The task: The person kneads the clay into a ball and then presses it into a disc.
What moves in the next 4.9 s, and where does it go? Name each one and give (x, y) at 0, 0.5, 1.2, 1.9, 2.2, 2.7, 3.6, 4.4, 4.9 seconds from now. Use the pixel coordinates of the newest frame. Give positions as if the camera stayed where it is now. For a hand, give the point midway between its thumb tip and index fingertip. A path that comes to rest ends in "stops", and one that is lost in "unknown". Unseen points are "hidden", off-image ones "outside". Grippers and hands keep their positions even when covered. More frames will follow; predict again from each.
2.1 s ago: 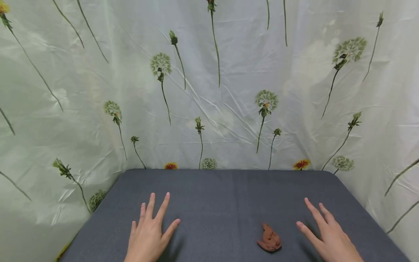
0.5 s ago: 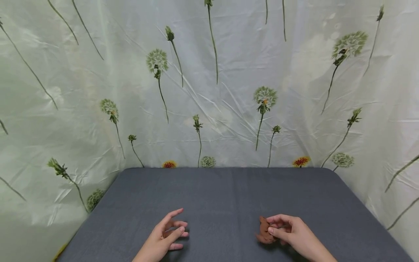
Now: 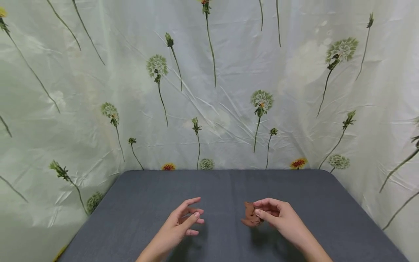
reddish-brown clay: (252, 215) (231, 201) (216, 198) (227, 199) (217, 199) (228, 199) (224, 202) (218, 200) (229, 204)
left hand: (198, 206) (212, 177) (201, 169) (212, 172) (199, 167) (215, 173) (211, 170) (201, 166) (211, 172)
right hand: (252, 210) (232, 193) (218, 183) (233, 177) (222, 182) (234, 174) (229, 177) (222, 179) (234, 172)

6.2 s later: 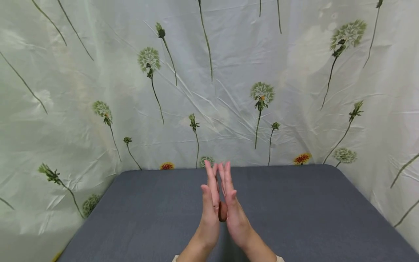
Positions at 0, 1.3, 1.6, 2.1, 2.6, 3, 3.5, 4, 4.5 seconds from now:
reddish-brown clay: (223, 211) (226, 214) (208, 215) (235, 214) (209, 208) (234, 207) (215, 201) (229, 203) (217, 199)
left hand: (201, 170) (206, 172) (183, 163) (220, 173) (185, 162) (223, 173) (194, 162) (217, 171) (200, 164)
right hand: (230, 174) (232, 174) (215, 184) (242, 172) (218, 182) (242, 170) (221, 180) (233, 177) (223, 179)

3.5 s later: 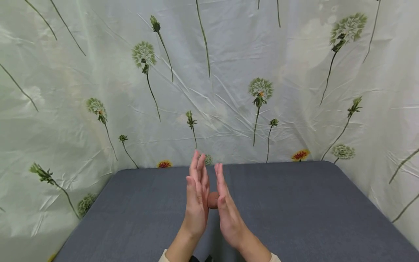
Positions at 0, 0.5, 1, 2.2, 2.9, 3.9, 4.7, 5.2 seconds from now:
reddish-brown clay: (213, 200) (227, 202) (215, 198) (203, 199) (224, 196) (239, 196) (224, 196) (195, 200)
left hand: (191, 160) (215, 169) (197, 163) (182, 160) (209, 168) (226, 177) (211, 171) (173, 157)
right hand: (219, 179) (231, 176) (221, 178) (209, 186) (231, 169) (245, 160) (228, 169) (202, 188)

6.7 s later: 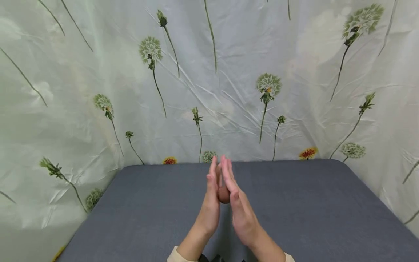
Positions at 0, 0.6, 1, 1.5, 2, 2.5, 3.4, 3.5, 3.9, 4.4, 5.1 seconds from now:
reddish-brown clay: (224, 194) (208, 198) (227, 197) (206, 201) (221, 200) (226, 202) (241, 202) (235, 201) (218, 202) (233, 201) (235, 203)
left hand: (209, 163) (183, 157) (209, 165) (184, 156) (206, 163) (208, 170) (223, 176) (217, 174) (196, 162) (214, 170) (217, 173)
right hand: (227, 173) (213, 182) (227, 173) (212, 182) (223, 176) (230, 172) (246, 162) (241, 165) (220, 179) (238, 165) (241, 167)

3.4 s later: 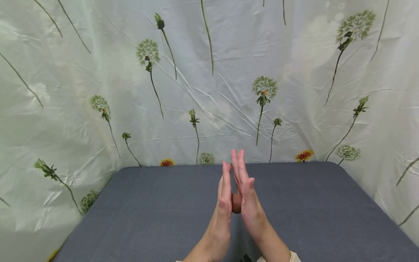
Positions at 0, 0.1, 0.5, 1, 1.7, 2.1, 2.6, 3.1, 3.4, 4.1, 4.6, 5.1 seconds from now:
reddish-brown clay: (236, 203) (231, 202) (213, 203) (228, 202) (230, 204) (207, 205) (224, 205) (217, 205) (205, 207) (234, 204) (208, 200) (234, 200)
left hand: (219, 177) (213, 175) (192, 163) (209, 171) (213, 174) (180, 165) (207, 170) (196, 169) (183, 162) (217, 180) (185, 160) (215, 175)
right hand: (242, 163) (237, 166) (216, 181) (234, 167) (237, 168) (212, 183) (228, 176) (221, 175) (208, 186) (241, 163) (214, 181) (240, 163)

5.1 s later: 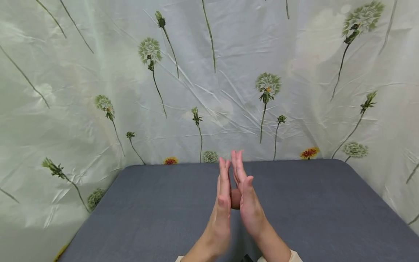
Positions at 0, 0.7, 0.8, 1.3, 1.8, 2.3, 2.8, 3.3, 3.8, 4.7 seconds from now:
reddish-brown clay: (236, 199) (219, 200) (224, 199) (205, 201) (239, 198) (218, 198) (221, 197) (216, 198) (233, 200) (232, 201)
left hand: (217, 174) (200, 163) (206, 166) (182, 159) (222, 173) (195, 164) (203, 165) (194, 162) (217, 171) (217, 174)
right hand: (242, 162) (223, 177) (228, 172) (213, 181) (248, 163) (225, 174) (225, 174) (221, 174) (235, 167) (235, 166)

